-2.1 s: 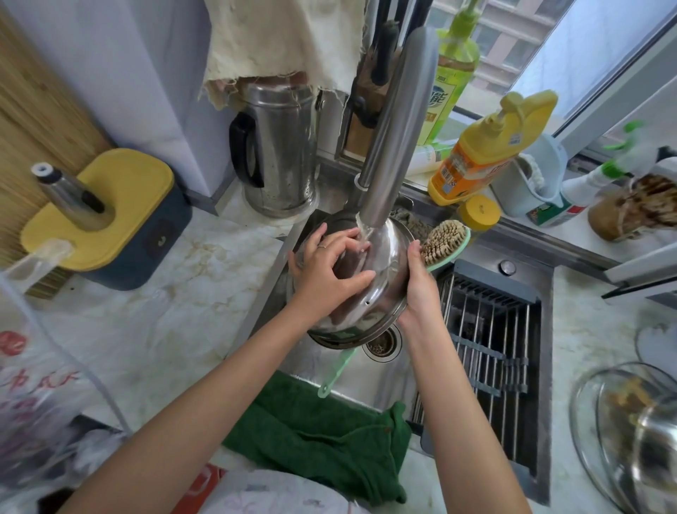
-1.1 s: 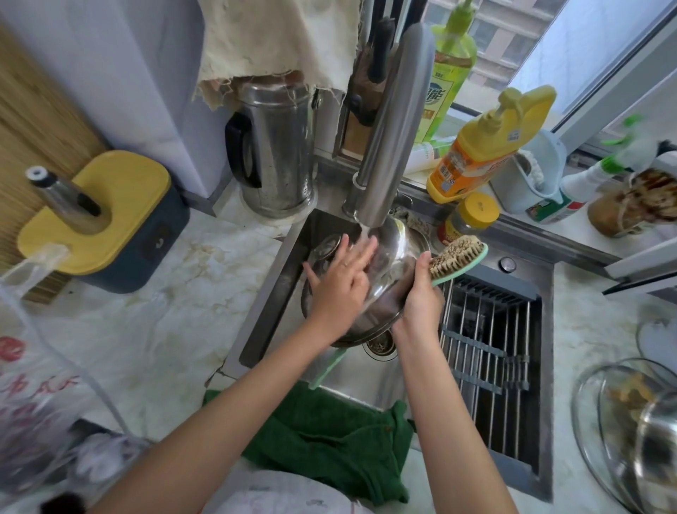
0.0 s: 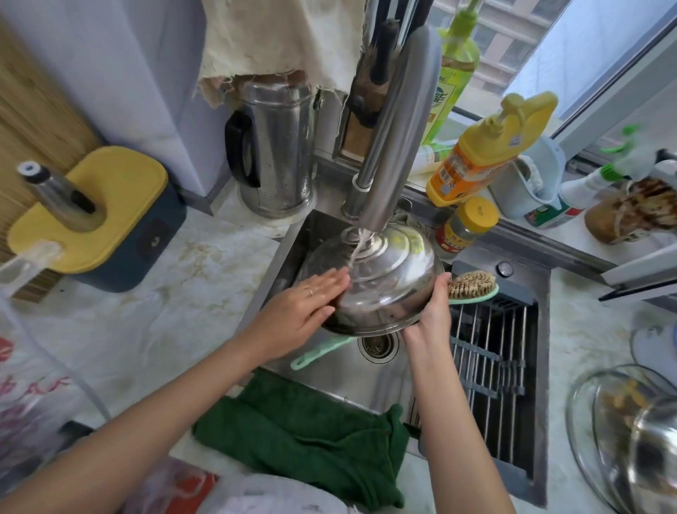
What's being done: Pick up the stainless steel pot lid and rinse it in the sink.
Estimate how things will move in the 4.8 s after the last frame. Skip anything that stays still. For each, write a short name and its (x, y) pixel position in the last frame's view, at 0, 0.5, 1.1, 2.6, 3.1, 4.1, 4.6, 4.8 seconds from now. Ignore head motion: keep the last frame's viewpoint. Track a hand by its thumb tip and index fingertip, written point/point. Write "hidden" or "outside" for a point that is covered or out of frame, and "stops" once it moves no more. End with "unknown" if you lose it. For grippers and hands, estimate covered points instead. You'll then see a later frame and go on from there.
domed stainless steel pot lid: (370, 279) (377, 274) (358, 265) (359, 304) (365, 305) (352, 308) (387, 302) (417, 279)
green long-handled scrub brush: (471, 289) (473, 285) (455, 264) (413, 275) (407, 276) (388, 285) (500, 278) (550, 287)
left hand: (334, 302)/(349, 270) (361, 314)/(367, 275) (366, 266)/(332, 259) (349, 245)/(355, 235) (351, 251)/(345, 228) (337, 246)/(353, 236) (347, 234)/(359, 247) (338, 243)/(351, 231)
right hand: (440, 268)/(413, 268) (439, 265)/(416, 271) (420, 250)/(396, 254) (384, 276)/(379, 298) (381, 286)/(377, 309) (373, 302)/(373, 325) (446, 271)/(441, 281) (501, 262)/(476, 261)

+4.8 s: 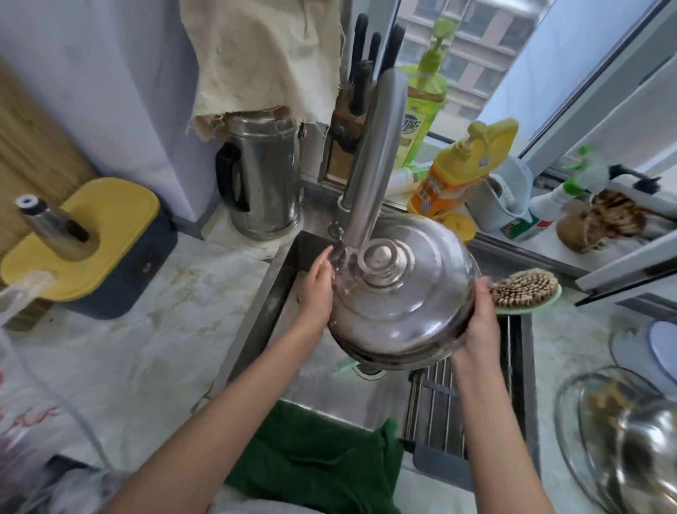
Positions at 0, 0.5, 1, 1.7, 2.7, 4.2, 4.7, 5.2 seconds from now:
domed stainless steel pot lid: (402, 291) (388, 299) (345, 286) (338, 334) (350, 317) (359, 333) (383, 302) (388, 291)
green long-handled scrub brush: (524, 294) (489, 323) (447, 292) (414, 271) (411, 264) (472, 307) (494, 323) (492, 313)
left hand: (327, 261)/(338, 249) (324, 292)/(318, 269) (378, 316)/(365, 277) (359, 272)/(363, 264) (361, 276)/(369, 260) (345, 264)/(347, 268) (321, 272)/(327, 263) (354, 278)/(343, 254)
right hand: (478, 273)/(456, 272) (456, 298)/(432, 293) (412, 279)/(394, 288) (377, 282)/(372, 286) (385, 268)/(376, 276) (428, 294)/(407, 299) (455, 298)/(430, 293) (457, 290)/(429, 283)

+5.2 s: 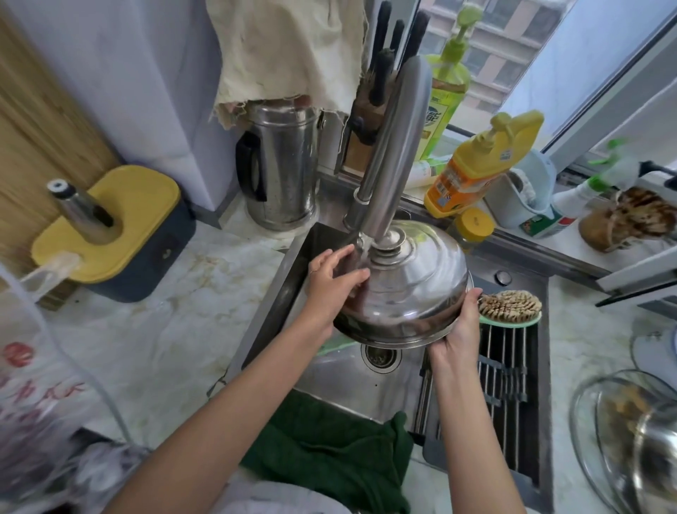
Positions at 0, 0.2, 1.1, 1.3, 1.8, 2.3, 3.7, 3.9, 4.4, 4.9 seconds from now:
domed stainless steel pot lid: (402, 284) (403, 282) (398, 302) (386, 305) (380, 306) (384, 270) (350, 283) (328, 258) (334, 295) (330, 287)
green long-handled scrub brush: (509, 309) (509, 307) (509, 317) (497, 310) (493, 301) (348, 338) (333, 239) (309, 317) (367, 284) (350, 329)
left hand: (368, 270)/(358, 246) (377, 275)/(358, 246) (364, 256)/(380, 247) (366, 245)/(357, 263) (340, 246)/(347, 258) (342, 250)/(373, 271) (305, 315)/(311, 287) (288, 299)/(286, 258) (302, 308)/(293, 271) (300, 305)/(287, 256)
right hand: (473, 285)/(444, 277) (474, 284)/(443, 272) (472, 295)/(440, 286) (459, 291)/(427, 285) (446, 285)/(422, 284) (372, 347)/(376, 334) (350, 262)/(339, 240) (328, 333)/(306, 317) (389, 296)/(368, 276) (367, 336)/(354, 323)

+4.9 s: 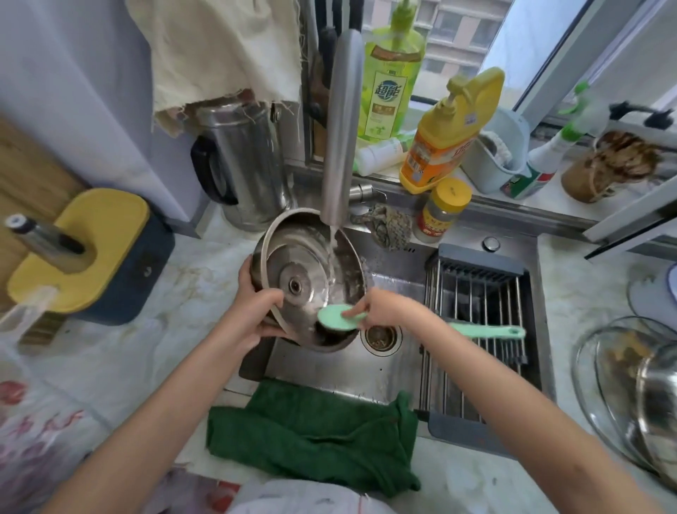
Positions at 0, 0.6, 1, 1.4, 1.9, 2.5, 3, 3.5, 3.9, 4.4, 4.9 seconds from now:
domed stainless steel pot lid: (310, 280) (318, 305) (311, 276) (345, 253) (378, 252) (380, 275) (389, 284) (423, 286) (494, 272) (504, 267) (485, 274)
green long-handled scrub brush: (340, 318) (335, 261) (334, 314) (404, 330) (454, 228) (460, 252) (474, 291) (540, 309) (572, 344) (615, 320) (573, 231)
left hand: (281, 302)/(262, 256) (268, 317)/(276, 301) (275, 309)/(262, 265) (305, 305)/(314, 284) (338, 263)/(334, 228) (352, 297)/(345, 260) (376, 289)/(378, 298) (367, 263)/(391, 270) (534, 269)/(515, 269) (539, 244)/(549, 257) (532, 234)/(543, 245)
right hand: (356, 322)/(344, 312) (364, 264)/(335, 259) (346, 332)/(341, 311) (401, 276)/(398, 276) (430, 267)/(444, 261) (433, 280)/(443, 278) (475, 278)/(460, 306) (519, 329)/(507, 333) (558, 370)/(560, 377) (544, 338)/(580, 343) (565, 260)/(571, 249)

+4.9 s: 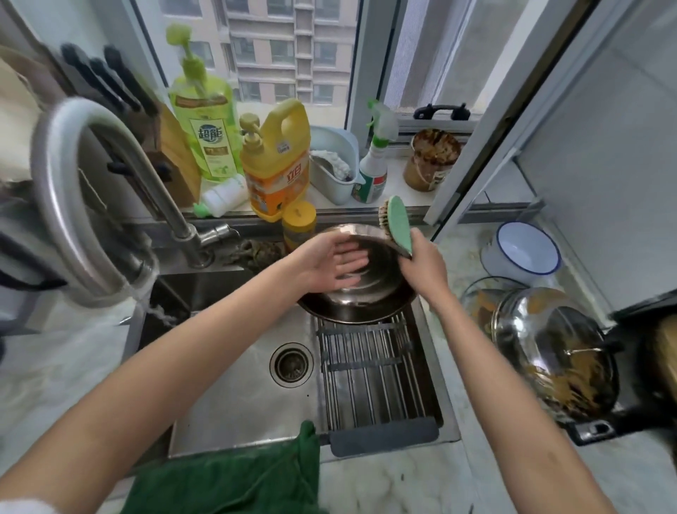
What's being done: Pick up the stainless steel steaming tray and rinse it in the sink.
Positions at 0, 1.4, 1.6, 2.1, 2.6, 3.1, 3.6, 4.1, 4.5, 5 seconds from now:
domed stainless steel pot lid: (362, 278) (356, 262) (357, 262) (358, 265) (372, 256) stops
green long-handled scrub brush: (397, 225) (569, 332) (566, 336) (545, 281) (297, 279) (241, 297) (219, 294) (188, 342) (201, 329) (198, 340)
stained steel steaming tray with black handle: (555, 352) (531, 346) (531, 343) (496, 296) (299, 321) (221, 338) (237, 359) (239, 382) (230, 386) (227, 378)
left hand: (354, 239)/(365, 247) (385, 342)/(360, 304) (398, 353)/(377, 311) (386, 344)/(373, 325) (180, 327)/(221, 326) (119, 332)/(145, 353) (149, 340)/(164, 363) (158, 353)/(175, 371) (147, 352)/(168, 374) (141, 354)/(163, 357)
right hand: (398, 251)/(401, 240) (592, 368)/(588, 342) (607, 367)/(594, 343) (592, 308)/(570, 296) (326, 310)/(320, 317) (233, 310)/(252, 302) (213, 302)/(218, 285) (194, 352)/(188, 333) (207, 341)/(211, 323) (195, 352)/(202, 338)

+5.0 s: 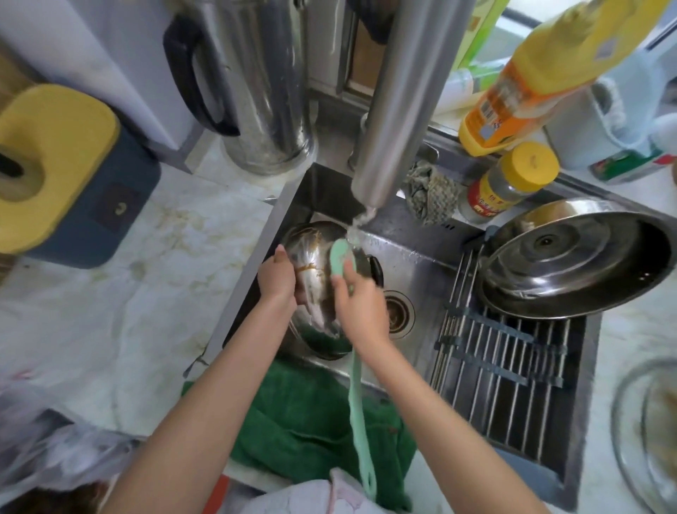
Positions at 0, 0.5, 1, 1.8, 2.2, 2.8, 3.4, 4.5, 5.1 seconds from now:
green long-handled scrub brush: (342, 261) (334, 286) (351, 236) (365, 267) (365, 264) (350, 276) (320, 262) (400, 366) (384, 361)
stained steel steaming tray with black handle: (319, 290) (345, 279) (337, 287) (330, 283) (326, 287) (317, 291) (324, 296) (342, 298) (352, 306)
left hand: (279, 245)/(294, 256) (299, 241)/(314, 253) (317, 223)/(347, 240) (285, 248)/(304, 258) (282, 266)/(305, 275) (271, 274)/(298, 283) (285, 267)/(305, 286) (362, 347)/(348, 346) (345, 263)/(348, 261)
right hand: (337, 274)/(343, 259) (332, 306)/(334, 271) (350, 254)/(352, 221) (363, 277)/(358, 279) (366, 263)/(364, 276) (356, 293)/(352, 300) (327, 281)/(324, 253) (391, 330)/(392, 334) (392, 340)/(396, 336)

